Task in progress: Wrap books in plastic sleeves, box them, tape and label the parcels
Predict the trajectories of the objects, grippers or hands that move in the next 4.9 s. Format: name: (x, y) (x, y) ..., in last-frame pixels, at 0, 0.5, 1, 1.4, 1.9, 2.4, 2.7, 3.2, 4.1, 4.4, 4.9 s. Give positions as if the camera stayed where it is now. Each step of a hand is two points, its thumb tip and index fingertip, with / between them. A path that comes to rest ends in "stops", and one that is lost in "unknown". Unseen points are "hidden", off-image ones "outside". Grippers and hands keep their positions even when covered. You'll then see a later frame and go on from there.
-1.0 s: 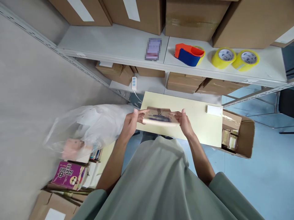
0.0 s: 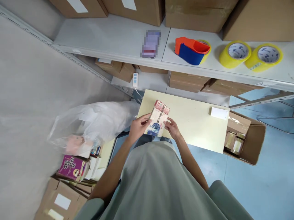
book with cream, red and blue cover: (158, 119) (156, 118) (156, 106) (152, 106) stops
translucent white plastic sleeve: hidden hidden hidden hidden hidden hidden (105, 125) (82, 130) (73, 120) (111, 112) (159, 117)
left hand: (152, 120)/(152, 114) (145, 117)/(148, 114) (145, 108)/(147, 106) (112, 115)/(119, 111) (98, 124)/(98, 122) (105, 127)/(106, 124) (102, 127)/(105, 127) (70, 126)/(73, 127) (53, 117)/(62, 110) (99, 112)/(103, 107) (143, 108)/(146, 106)
right hand: (164, 122)/(166, 120) (156, 118)/(159, 117) (152, 105)/(155, 106) (130, 108)/(137, 107) (78, 117)/(87, 115) (75, 122)/(86, 121) (71, 124)/(81, 122) (66, 129)/(73, 127) (80, 107)/(93, 106) (121, 108)/(130, 106) (177, 119)/(180, 118)

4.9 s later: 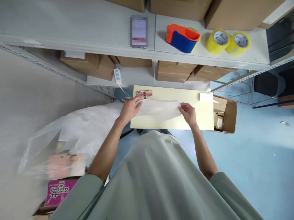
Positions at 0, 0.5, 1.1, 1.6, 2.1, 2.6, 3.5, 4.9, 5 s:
translucent white plastic sleeve: (159, 109) (177, 113) (173, 105) (172, 105) (171, 109) (167, 108) (181, 110) stops
left hand: (141, 102)/(143, 100) (161, 105)/(161, 104) (163, 108)/(155, 102) (169, 109)/(168, 108) (165, 105)/(164, 108) (160, 106)/(159, 107) (162, 116)/(161, 111) (170, 115)/(168, 107) (169, 115)/(167, 107)
right hand: (178, 106)/(179, 105) (189, 109)/(190, 112) (186, 106)/(186, 107) (182, 104)/(183, 107) (171, 109)/(171, 109) (170, 112)/(170, 111) (199, 104)/(200, 106) (177, 114)/(179, 108) (180, 115)/(182, 109)

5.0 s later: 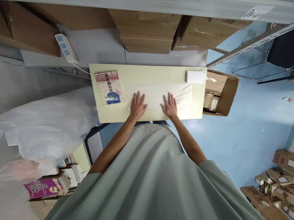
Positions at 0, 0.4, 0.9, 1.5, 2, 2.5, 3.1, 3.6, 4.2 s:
book with cream, red and blue cover: (109, 87) (109, 87) (111, 88) (110, 87) (146, 92) (168, 98) stops
translucent white plastic sleeve: (159, 100) (158, 100) (161, 98) (161, 98) (161, 98) (161, 98) (161, 98) (156, 98) (147, 99)
left hand: (147, 105)/(144, 95) (139, 104)/(139, 94) (108, 103)/(102, 96) (100, 93)/(98, 99) (141, 100)/(137, 103) (164, 105)/(162, 107) (142, 99)/(136, 91) (132, 95)/(132, 95) (125, 100)/(119, 93)
right hand: (161, 104)/(165, 96) (169, 104)/(174, 95) (117, 108)/(120, 96) (115, 98)/(119, 96) (154, 96)/(156, 99) (177, 101)/(177, 102) (188, 101)/(193, 99) (190, 100)/(189, 100) (177, 100)/(178, 99)

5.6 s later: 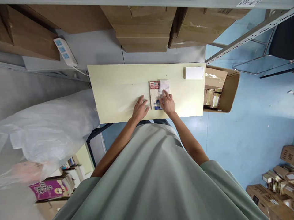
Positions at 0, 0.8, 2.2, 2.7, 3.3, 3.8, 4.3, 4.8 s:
book with cream, red and blue cover: (159, 95) (159, 95) (140, 94) (140, 96) (141, 96) (141, 96) (137, 97) (120, 98)
translucent white plastic sleeve: (146, 97) (153, 97) (133, 97) (132, 98) (134, 96) (139, 96) (136, 97) (118, 98)
left hand: (149, 107)/(148, 101) (158, 109)/(160, 102) (138, 111)/(135, 107) (134, 110)/(133, 110) (124, 100)/(124, 101) (137, 101)/(139, 102) (133, 102)/(128, 95) (117, 104)/(110, 98)
right hand: (160, 98)/(160, 100) (165, 85)/(166, 87) (134, 88)/(136, 79) (132, 87)/(132, 82) (149, 101)/(152, 95) (148, 99)/(150, 98) (143, 99)/(147, 100) (124, 102)/(129, 101)

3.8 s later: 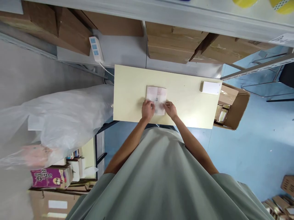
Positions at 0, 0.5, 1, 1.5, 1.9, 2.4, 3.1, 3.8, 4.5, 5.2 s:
book with cream, red and blue cover: (156, 100) (153, 100) (137, 99) (130, 92) (123, 90) stops
translucent white plastic sleeve: (156, 100) (153, 100) (136, 99) (129, 92) (123, 90) stops
small brown cardboard box with white labels: (60, 206) (60, 206) (60, 206) (60, 206) (60, 206) (60, 206) (60, 206) (67, 209) outside outside
left hand: (153, 105)/(154, 105) (149, 105)/(145, 98) (133, 103)/(128, 98) (124, 96)/(119, 89) (114, 102)/(114, 96) (83, 143)/(86, 137) (78, 201)/(77, 193) (90, 203)/(80, 198) outside outside
right hand: (162, 104)/(164, 103) (159, 104)/(161, 105) (140, 103)/(145, 103) unknown

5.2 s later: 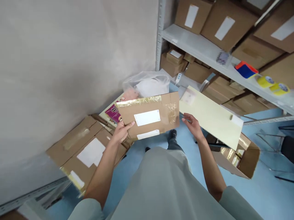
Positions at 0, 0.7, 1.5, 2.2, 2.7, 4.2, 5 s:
small brown cardboard box with white labels: (149, 116) (215, 100) (224, 101) (219, 105) (220, 105) (221, 103) (223, 102)
left hand: (135, 122)/(135, 117) (203, 97)/(197, 96) (210, 97)/(207, 98) (209, 102)/(202, 102) (210, 102)/(203, 102) (207, 103)/(208, 103) (210, 100)/(210, 100)
right hand: (182, 119)/(182, 115) (229, 109)/(224, 112) (235, 108)/(227, 108) (229, 110)/(221, 110) (228, 109)/(223, 109) (226, 111)/(223, 112) (230, 109)/(226, 111)

